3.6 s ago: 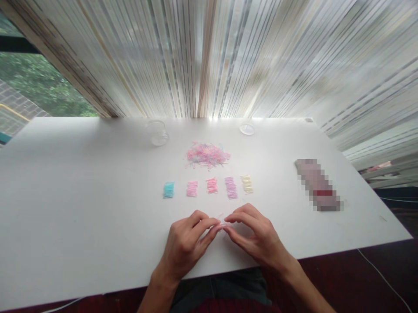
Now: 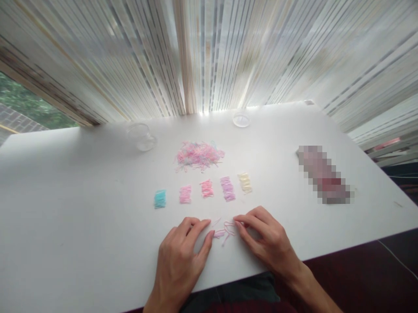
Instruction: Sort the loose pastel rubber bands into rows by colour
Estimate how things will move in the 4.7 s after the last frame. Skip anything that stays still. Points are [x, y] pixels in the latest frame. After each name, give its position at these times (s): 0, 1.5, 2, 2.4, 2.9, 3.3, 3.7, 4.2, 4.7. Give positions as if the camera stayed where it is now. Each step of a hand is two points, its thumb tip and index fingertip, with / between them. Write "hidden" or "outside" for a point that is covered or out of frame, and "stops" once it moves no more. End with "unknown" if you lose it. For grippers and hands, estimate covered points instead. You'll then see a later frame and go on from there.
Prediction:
light pink rubber band: hidden [219, 228] [218, 222] [202, 203] [177, 200] [180, 202] [160, 205] [183, 204] [184, 203]
left hand: [208, 230]/[210, 222] [210, 233]/[215, 232] [210, 228]/[213, 224] [195, 207]/[197, 204] [171, 202]/[171, 200] [171, 205]/[171, 203] [151, 209]/[151, 205] [175, 208]/[176, 207] [176, 207]/[177, 205]
right hand: [240, 222]/[234, 222] [227, 226]/[223, 228] [226, 223]/[222, 225] [232, 217]/[226, 218] stops

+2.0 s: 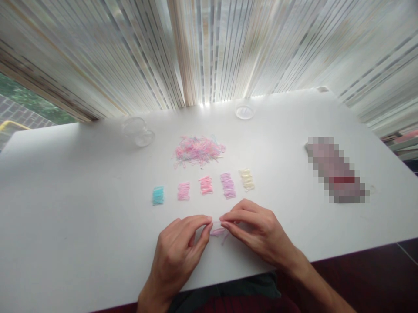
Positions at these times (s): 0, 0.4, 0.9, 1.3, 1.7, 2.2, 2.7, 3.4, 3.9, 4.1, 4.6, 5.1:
light pink rubber band: [216, 221] [200, 201] [175, 198] [178, 200] [158, 202] [181, 201] [182, 200] [184, 201] hidden hidden hidden hidden
left hand: [209, 227]/[212, 223] [193, 205]/[195, 201] [169, 200]/[169, 197] [169, 203]/[170, 200] [149, 207]/[149, 202] [173, 205]/[174, 204] [174, 204]/[175, 202] [181, 209]/[182, 202] [204, 237]/[209, 232] [207, 237]/[212, 233] [208, 236]/[213, 234] [210, 229]/[214, 227]
right hand: [225, 223]/[221, 225] [232, 216]/[225, 217] [231, 215]/[226, 218] [231, 216]/[225, 217] [231, 215]/[226, 218] [231, 215]/[226, 218] [231, 216]/[226, 217] [231, 215]/[226, 218] [231, 215]/[226, 217] [231, 215]/[226, 219] [228, 226]/[222, 225] [227, 224]/[224, 227]

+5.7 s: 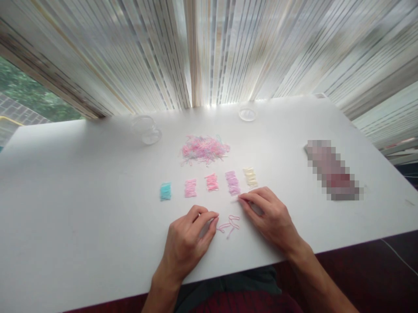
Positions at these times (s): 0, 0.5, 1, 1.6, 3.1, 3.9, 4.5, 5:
left hand: [213, 220]/[217, 217] [213, 219]/[217, 217] [212, 220]/[217, 217] [212, 219]/[217, 217] [227, 207]/[233, 199] [225, 213]/[231, 208] [212, 234]/[214, 226] [210, 231]/[216, 233]
right hand: [243, 200]/[239, 199] [242, 205]/[234, 204] [238, 207]/[229, 201] [242, 201]/[235, 198] [247, 200]/[241, 200] [247, 199]/[240, 199] [249, 211]/[240, 210] [232, 235]/[227, 226]

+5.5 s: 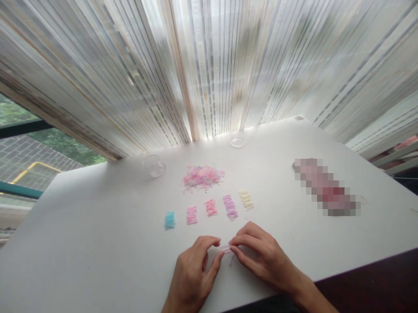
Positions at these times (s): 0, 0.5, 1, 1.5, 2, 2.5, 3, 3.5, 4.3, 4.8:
pale lilac rubber band: [225, 248] [224, 243] [224, 243] [172, 231] [189, 234] [219, 235] [228, 238] [224, 238] [193, 228] [215, 236]
left hand: [219, 251]/[220, 245] [216, 249]/[220, 249] [217, 249]/[221, 249] [167, 237]/[166, 231] [181, 241]/[183, 236] [209, 242]/[213, 237] [222, 244]/[224, 241] [213, 242]/[216, 239] [187, 232]/[189, 228] [206, 243]/[209, 238]
right hand: [235, 246]/[229, 247] [234, 244]/[228, 244] [234, 244]/[228, 244] [235, 244]/[229, 245] [235, 240]/[230, 246] [236, 241]/[229, 237] [237, 241]/[232, 239] [235, 241]/[229, 239] [237, 240]/[231, 242] [235, 242]/[229, 235]

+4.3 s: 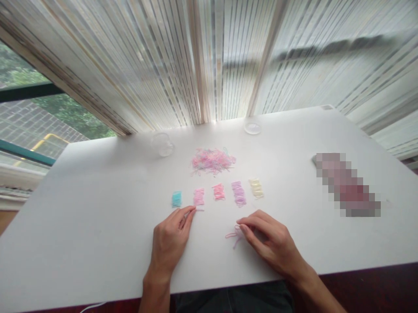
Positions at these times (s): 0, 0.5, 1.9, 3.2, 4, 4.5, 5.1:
pale lilac rubber band: [200, 210] [222, 220] [198, 207] [242, 203] hidden hidden hidden
left hand: [193, 212]/[195, 209] [213, 225]/[216, 221] [194, 213]/[195, 208] [236, 204]/[236, 200] [224, 238]/[228, 239] [222, 240]/[226, 240] [223, 233]/[227, 232]
right hand: [245, 226]/[238, 227] [243, 228]/[237, 221] [244, 225]/[239, 223] [264, 208]/[259, 208] [254, 235]/[248, 236] [240, 239]/[234, 240] [241, 232]/[236, 233]

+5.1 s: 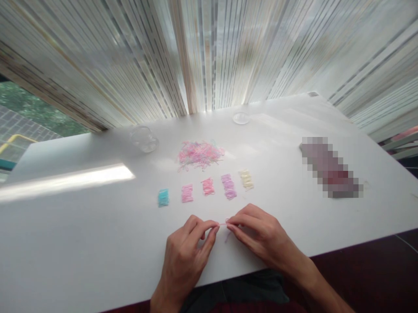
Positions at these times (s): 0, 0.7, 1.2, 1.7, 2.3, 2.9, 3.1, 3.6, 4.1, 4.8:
coral pink rubber band: [223, 224] [211, 192] [212, 195] hidden hidden hidden hidden hidden hidden hidden
coral pink rubber band: [230, 220] [230, 220] [230, 220] [230, 220] [231, 219] [209, 203] [207, 197] [210, 195] [208, 197] hidden
left hand: [213, 228]/[217, 227] [202, 195]/[203, 193] [205, 198]/[206, 194] [209, 206]/[210, 203] [223, 223]/[227, 221] [202, 206]/[204, 204] [199, 201]/[201, 199] [204, 195]/[206, 193] [200, 199]/[202, 196] [223, 238]/[225, 240]
right hand: [232, 225]/[226, 226] [239, 215]/[233, 215] [239, 215]/[233, 216] [239, 214]/[233, 216] [242, 231]/[239, 235] [241, 224]/[238, 229] stops

